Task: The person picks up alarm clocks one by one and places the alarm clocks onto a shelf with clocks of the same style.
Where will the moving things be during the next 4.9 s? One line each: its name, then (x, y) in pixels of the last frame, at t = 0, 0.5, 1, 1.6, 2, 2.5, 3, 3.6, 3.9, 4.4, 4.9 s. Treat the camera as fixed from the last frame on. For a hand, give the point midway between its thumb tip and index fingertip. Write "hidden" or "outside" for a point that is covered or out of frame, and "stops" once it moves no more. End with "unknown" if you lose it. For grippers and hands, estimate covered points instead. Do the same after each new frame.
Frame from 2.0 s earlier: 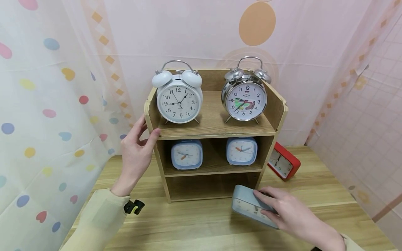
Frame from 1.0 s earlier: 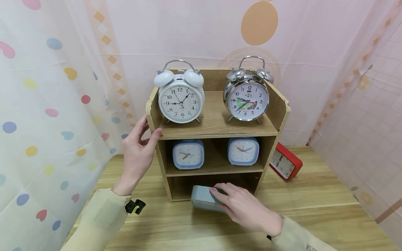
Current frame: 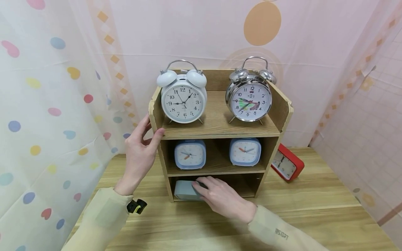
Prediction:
right hand: (187, 189) (185, 188) (184, 187) (186, 184) (187, 183) (188, 182) (187, 181) (186, 181) (185, 181) (186, 180) (186, 196)

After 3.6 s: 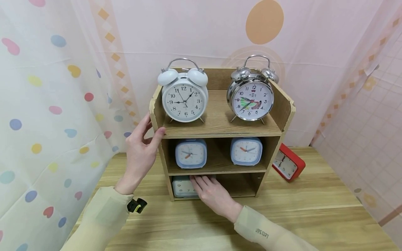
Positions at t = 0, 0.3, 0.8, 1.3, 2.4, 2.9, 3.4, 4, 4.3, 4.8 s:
right hand: (187, 180) (186, 180) (186, 179) (186, 195) (234, 192) (260, 179) (275, 164) (275, 159) (274, 157) (275, 155)

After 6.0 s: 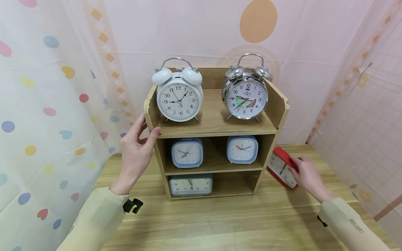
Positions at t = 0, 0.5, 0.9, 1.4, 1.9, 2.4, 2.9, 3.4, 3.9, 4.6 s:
red rectangular alarm clock: (283, 168) (292, 175) (295, 184) (295, 191) (277, 198) (254, 195) (241, 191) (234, 186) (233, 184) (232, 182)
right hand: (278, 161) (286, 168) (288, 178) (285, 185) (268, 194) (247, 191) (237, 188) (231, 186) (228, 184) (230, 180)

